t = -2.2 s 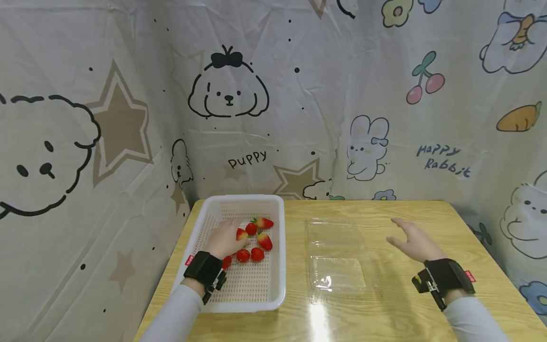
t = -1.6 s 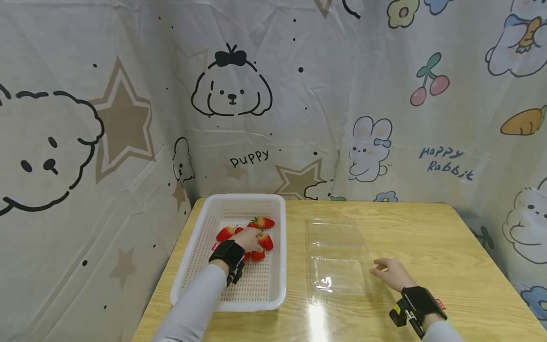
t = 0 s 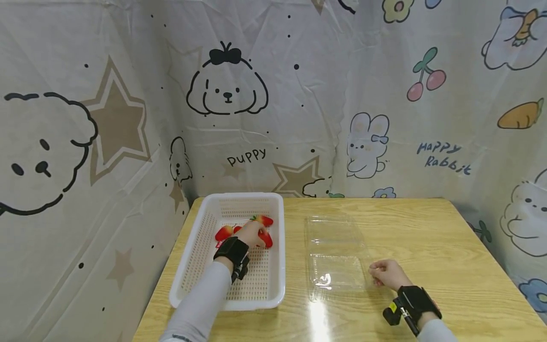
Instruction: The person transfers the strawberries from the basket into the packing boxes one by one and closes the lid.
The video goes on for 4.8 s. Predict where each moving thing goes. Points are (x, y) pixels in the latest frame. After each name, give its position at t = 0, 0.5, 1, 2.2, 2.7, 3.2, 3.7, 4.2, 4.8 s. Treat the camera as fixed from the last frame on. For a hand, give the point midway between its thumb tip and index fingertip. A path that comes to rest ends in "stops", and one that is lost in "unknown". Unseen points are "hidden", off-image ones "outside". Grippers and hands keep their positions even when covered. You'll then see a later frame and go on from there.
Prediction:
round red strawberry: (262, 234) (287, 204) (332, 228) (338, 277) (333, 277) stops
left hand: (260, 237) (285, 204) (327, 228) (329, 273) (334, 257) (311, 204) (269, 220) (266, 237) (265, 242)

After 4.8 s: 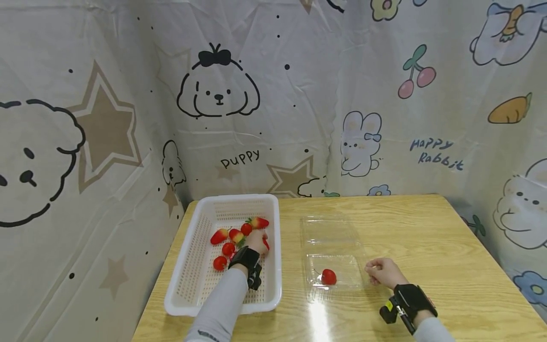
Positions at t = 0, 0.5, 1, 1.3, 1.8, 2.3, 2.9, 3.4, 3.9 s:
long red-and-yellow strawberry with green leaves: (266, 243) (264, 238) (279, 211) (313, 217) (348, 254) (344, 273) (343, 273) (337, 271) (337, 271)
left hand: (261, 243) (261, 238) (277, 212) (310, 217) (340, 253) (335, 270) (335, 269) (330, 241) (275, 209)

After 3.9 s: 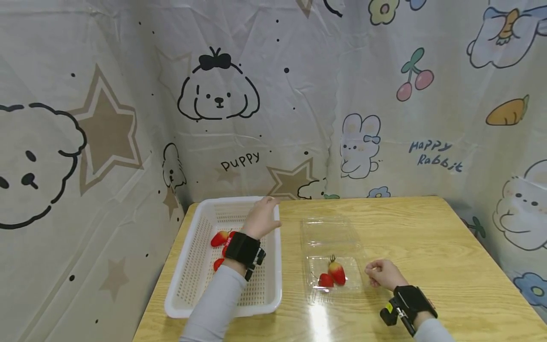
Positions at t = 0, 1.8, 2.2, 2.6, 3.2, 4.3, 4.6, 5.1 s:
round red strawberry: hidden hidden hidden (289, 207) (345, 237) (350, 276) (350, 276) (346, 278)
left hand: (275, 211) (244, 252) (254, 235) (288, 205) (342, 234) (344, 276) (345, 276) (349, 242)

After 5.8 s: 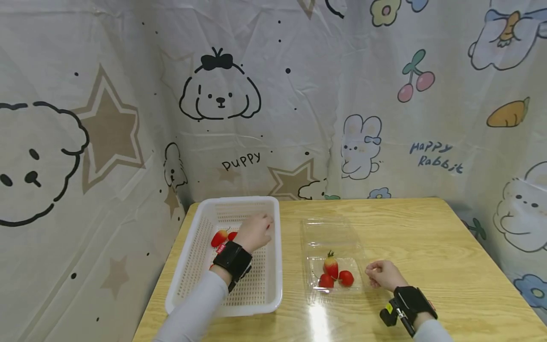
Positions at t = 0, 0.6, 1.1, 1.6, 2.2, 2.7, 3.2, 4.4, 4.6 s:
round red strawberry: (223, 256) (223, 256) (228, 261) (245, 242) (267, 216) (328, 228) (352, 264) (343, 261) (343, 261)
left hand: (266, 227) (222, 256) (222, 259) unknown

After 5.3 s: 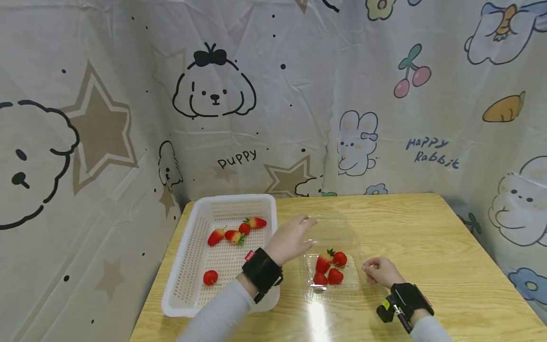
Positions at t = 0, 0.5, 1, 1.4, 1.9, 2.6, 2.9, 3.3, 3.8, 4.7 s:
round red strawberry: (210, 277) (213, 277) (215, 276) (217, 275) (222, 275) (237, 219) (262, 210) (309, 215) (345, 254) (345, 275)
left hand: (307, 230) (248, 245) unknown

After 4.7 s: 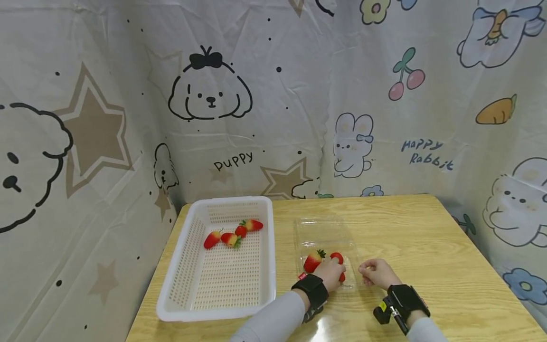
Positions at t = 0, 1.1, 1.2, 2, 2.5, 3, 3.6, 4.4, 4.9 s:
long red-and-yellow strawberry with thin stem: (212, 239) (212, 239) (212, 239) (216, 240) (219, 240) (217, 243) (235, 209) (327, 226) (342, 266)
left hand: (333, 273) (322, 231) (304, 211) (224, 224) (216, 237) (214, 241) (235, 205) (324, 222) (335, 262)

